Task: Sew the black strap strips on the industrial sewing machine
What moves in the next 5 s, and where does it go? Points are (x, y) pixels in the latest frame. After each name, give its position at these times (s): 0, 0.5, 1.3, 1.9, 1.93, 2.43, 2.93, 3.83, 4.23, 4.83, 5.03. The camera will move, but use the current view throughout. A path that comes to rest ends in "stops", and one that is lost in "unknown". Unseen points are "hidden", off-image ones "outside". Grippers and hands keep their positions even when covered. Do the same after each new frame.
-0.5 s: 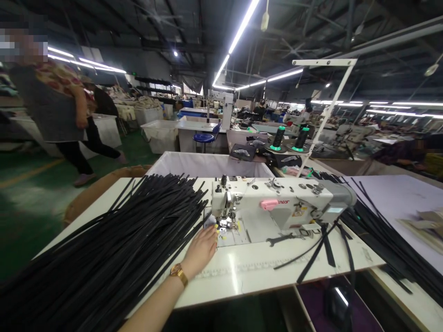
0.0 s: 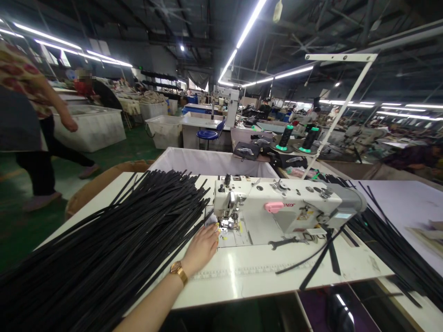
black strap strip: (218, 179) (218, 179) (218, 179) (218, 179) (218, 179) (218, 179) (218, 179) (210, 193) (206, 200) (200, 213) (201, 213)
orange-handled thread snips: hidden (228, 304) (227, 241) (226, 240) (227, 240) (227, 239) (228, 241) hidden hidden (210, 232) (210, 231)

